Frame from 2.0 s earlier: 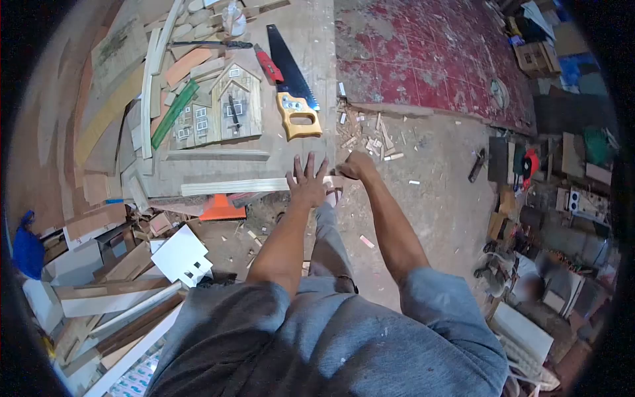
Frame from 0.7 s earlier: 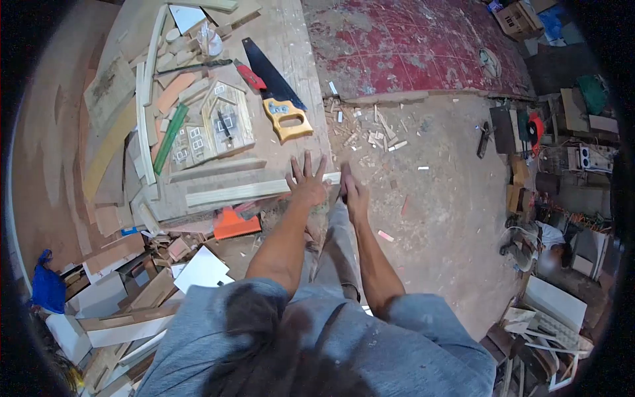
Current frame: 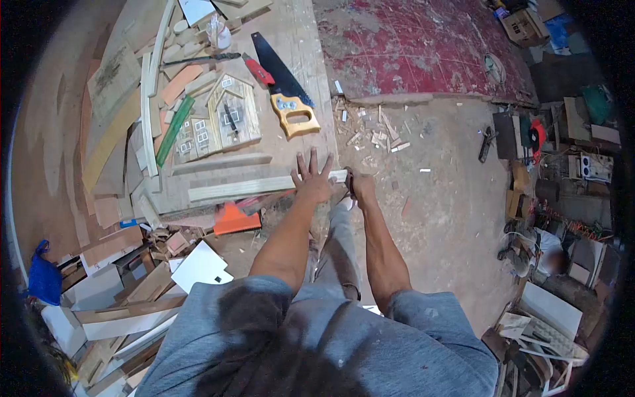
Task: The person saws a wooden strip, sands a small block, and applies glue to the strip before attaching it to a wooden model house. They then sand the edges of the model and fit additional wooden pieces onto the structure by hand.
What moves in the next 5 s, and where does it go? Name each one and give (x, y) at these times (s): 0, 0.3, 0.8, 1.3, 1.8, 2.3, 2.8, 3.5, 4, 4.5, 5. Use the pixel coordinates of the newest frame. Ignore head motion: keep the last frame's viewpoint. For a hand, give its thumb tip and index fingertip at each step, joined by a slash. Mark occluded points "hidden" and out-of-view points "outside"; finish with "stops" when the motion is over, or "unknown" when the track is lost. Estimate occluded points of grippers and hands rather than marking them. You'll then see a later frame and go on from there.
long pale wooden strip: (266, 186) (266, 185) (264, 185) (263, 186) (263, 185) (256, 193) (243, 197) (345, 121) (326, 125) (333, 87) (276, 55)
dark red sanding block: (350, 183) (350, 175) (345, 174) (370, 184) (396, 225) (411, 169) (300, 160) stops
red utility knife: (258, 69) (258, 69) (258, 69) (258, 69) (258, 69) (258, 69) (258, 69) (258, 69) (256, 70) (260, 37) (260, 37)
left hand: (334, 180)/(330, 156) (333, 179)/(330, 156) (333, 174)/(327, 155) (345, 181)/(324, 153) (332, 188)/(329, 163) (309, 184)/(314, 172) (294, 188)/(304, 168) (312, 222)/(331, 213) (285, 84)/(269, 69) (260, 70)/(257, 59) (254, 161)/(258, 153)
right hand: (352, 169)/(349, 183) (354, 159)/(352, 177) (347, 179)/(353, 166) (368, 183)/(371, 178) (397, 220)/(396, 220) (410, 165)/(415, 162) (308, 175)/(301, 148) (327, 117)/(331, 114) (313, 124)/(319, 128) (324, 75)/(326, 85) (263, 75)/(275, 75)

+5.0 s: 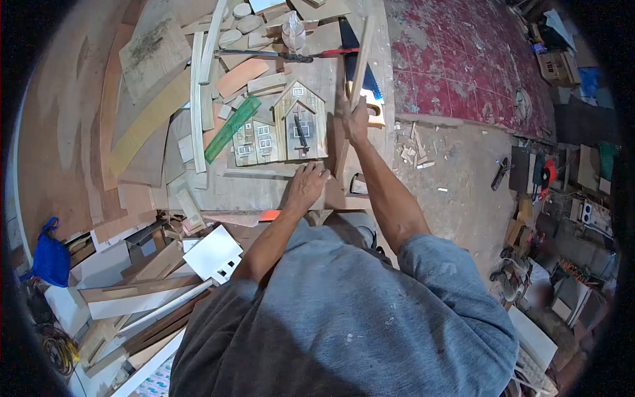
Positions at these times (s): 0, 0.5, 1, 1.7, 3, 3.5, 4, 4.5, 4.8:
long pale wooden strip: (358, 79) (342, 96) (341, 97) stops
right hand: (343, 97)/(351, 98) (336, 143)/(345, 150) (336, 143)/(346, 155) (333, 144)/(345, 156) (338, 162)/(343, 172) stops

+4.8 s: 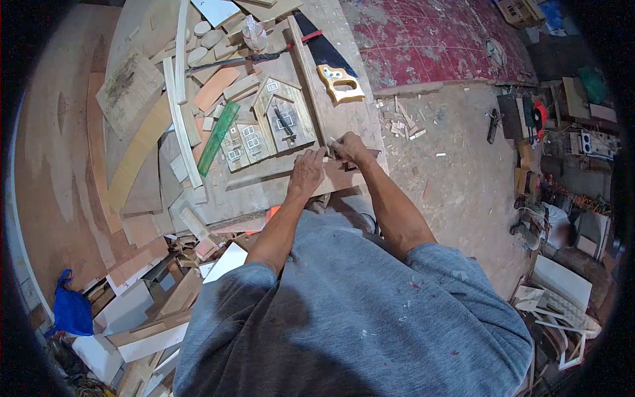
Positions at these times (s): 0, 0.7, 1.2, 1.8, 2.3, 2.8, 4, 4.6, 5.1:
long pale wooden strip: (310, 81) (311, 82) (311, 82) (311, 83) (311, 84) (310, 83) (319, 86) (337, 86) (356, 84)
left hand: (322, 165)/(325, 147) (324, 167)/(329, 146) (323, 164)/(328, 147) (319, 166)/(326, 147) (319, 166)/(328, 147) (321, 166)/(328, 148) (325, 165)/(321, 159) (339, 172)/(334, 158) (380, 178)/(382, 155)
right hand: (328, 143)/(337, 151) (336, 149)/(337, 154) (356, 167)/(350, 160) (530, 371)/(518, 375) outside outside (335, 138)/(340, 142) (339, 132)/(351, 137) (399, 129)/(380, 129)

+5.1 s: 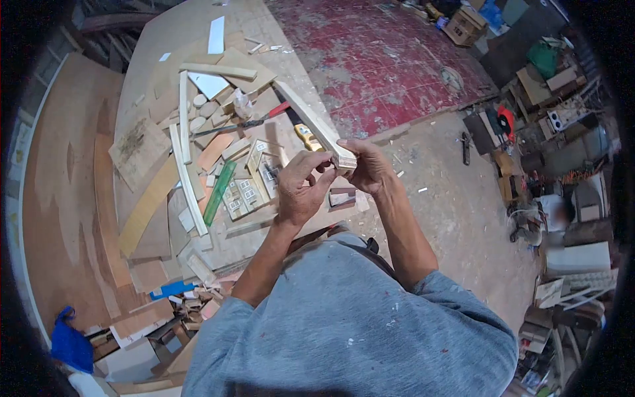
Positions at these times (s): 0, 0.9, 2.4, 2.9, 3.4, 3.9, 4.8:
long pale wooden strip: (312, 119) (297, 202) (336, 236) (319, 225) (307, 233) (310, 229) (318, 223)
dark red sanding block: (342, 198) (342, 198) (342, 198) (342, 198) (342, 198) (300, 157) (363, 190)
yellow-handled hand saw: (301, 125) (301, 125) (303, 112) (341, 117) (327, 138) (305, 123) (305, 123)
left hand: (336, 171)/(331, 153) (337, 204)/(330, 181) (354, 209)/(340, 197) (348, 207)/(339, 190) (339, 217)/(334, 199) (345, 213)/(340, 198) (355, 209)/(350, 190)
right hand: (344, 141)/(334, 147) (377, 170)/(372, 171) (320, 143)/(308, 126) (367, 138)/(355, 120) (351, 171)/(340, 153) (308, 155)/(304, 141) (364, 184)/(365, 186)

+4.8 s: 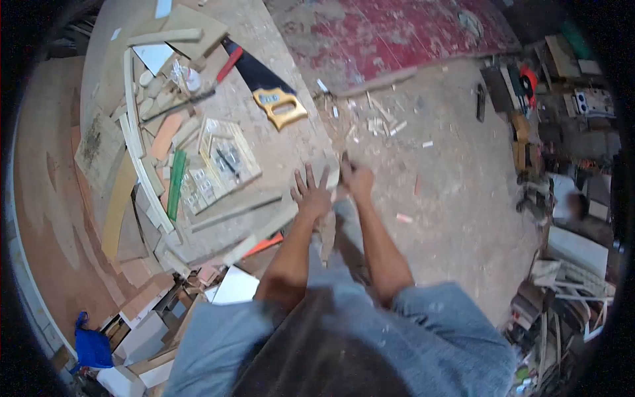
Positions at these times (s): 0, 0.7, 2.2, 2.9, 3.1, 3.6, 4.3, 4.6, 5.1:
long pale wooden strip: (285, 215) (288, 216) hidden hidden hidden (282, 219) (271, 227) (280, 239) (305, 193)
dark red sanding block: (345, 167) (348, 175) (345, 172) (348, 172) (350, 170) (350, 174) (303, 158) (277, 155) (277, 155)
right hand: (342, 167)/(346, 166) (348, 163)/(351, 168) (348, 182)/(344, 169) (349, 174)/(349, 165) (353, 178)/(354, 169) (353, 176)/(351, 164) (301, 160)/(300, 145) (298, 193)/(291, 177) (347, 262)/(350, 233)

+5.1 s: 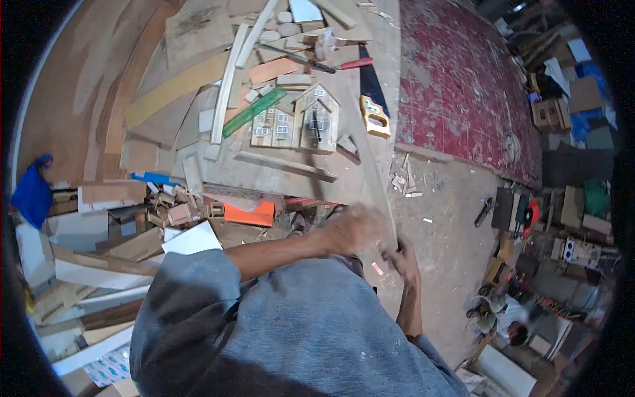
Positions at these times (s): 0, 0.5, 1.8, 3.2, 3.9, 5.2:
long pale wooden strip: (375, 184) (434, 97) (394, 81) (433, 137) (424, 130) (405, 133)
thin shorter wooden strip: (285, 166) (308, 174) (288, 148) (280, 168) (290, 154) (289, 152)
left hand: (370, 242)/(381, 232) (366, 184)/(363, 176) (372, 189)/(361, 169) (325, 174)/(324, 167) (294, 156)/(296, 152) (290, 154)/(282, 148)
right hand: (380, 249)/(385, 231) (426, 155)/(426, 133) (385, 147)/(395, 120) (412, 191)/(425, 174) (406, 192)/(420, 171) (385, 200)/(400, 180)

